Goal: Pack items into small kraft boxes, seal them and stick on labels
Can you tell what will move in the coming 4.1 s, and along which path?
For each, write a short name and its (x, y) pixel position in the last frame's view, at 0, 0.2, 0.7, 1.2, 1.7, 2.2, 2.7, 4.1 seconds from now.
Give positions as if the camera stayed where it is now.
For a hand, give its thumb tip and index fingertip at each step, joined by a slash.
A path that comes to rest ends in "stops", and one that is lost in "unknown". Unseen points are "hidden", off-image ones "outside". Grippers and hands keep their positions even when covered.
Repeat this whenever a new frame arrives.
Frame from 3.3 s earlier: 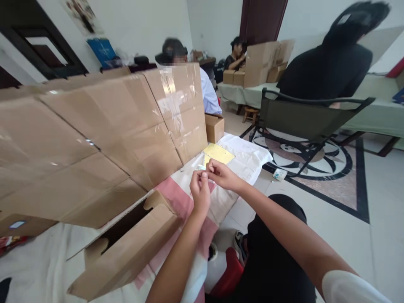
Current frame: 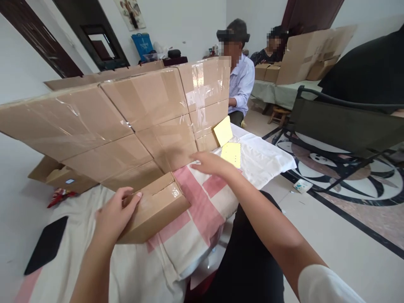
small kraft box: (151, 209) (150, 193) stops
yellow label sheet: (223, 131) (223, 131) (237, 135) (237, 149) stops
small blue-edged white label: hidden hidden hidden hidden hidden (209, 141) (192, 146) (183, 180)
left hand: (137, 191)/(131, 191) (180, 188)/(181, 189) (236, 211)/(238, 210) (237, 211)/(238, 210) (237, 212)/(237, 212) stops
right hand: (191, 163)/(187, 156) (211, 144)/(208, 141) (226, 145)/(227, 141) (218, 151)/(216, 151) (219, 146)/(218, 146) (209, 138)/(210, 134) (190, 143)/(192, 138) (182, 181)/(179, 175)

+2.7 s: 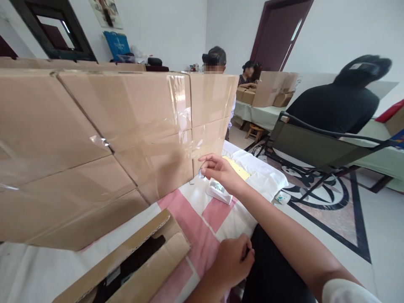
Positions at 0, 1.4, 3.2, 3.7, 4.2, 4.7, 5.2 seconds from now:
small kraft box: (129, 266) (129, 266) (130, 289) outside outside outside outside
small blue-edged white label: (201, 173) (182, 217) hidden hidden hidden hidden hidden
right hand: (200, 170)/(199, 161) (182, 219)/(176, 209) (184, 260)/(157, 231) outside/(143, 278) outside/(150, 282) outside/(153, 281) outside/(157, 278)

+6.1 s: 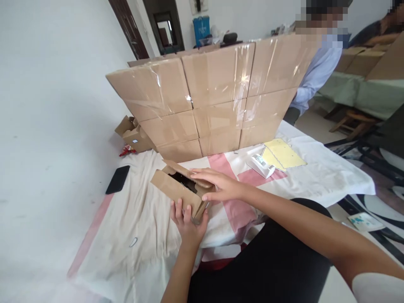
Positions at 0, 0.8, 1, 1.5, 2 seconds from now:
left hand: (203, 208)/(189, 205) (202, 209)/(191, 205) (200, 214)/(191, 205) (186, 215)/(189, 205) (174, 192)/(176, 182)
right hand: (201, 203)/(190, 178) (201, 190)/(185, 185) (202, 192)/(184, 184) (205, 195)/(185, 188) (205, 198)/(186, 190)

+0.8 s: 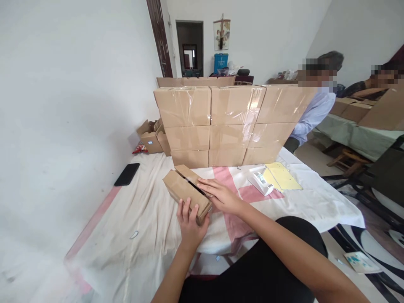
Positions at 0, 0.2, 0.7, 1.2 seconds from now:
left hand: (205, 213)/(198, 206) (203, 216)/(198, 205) (192, 213)/(196, 205) (184, 192)/(186, 184)

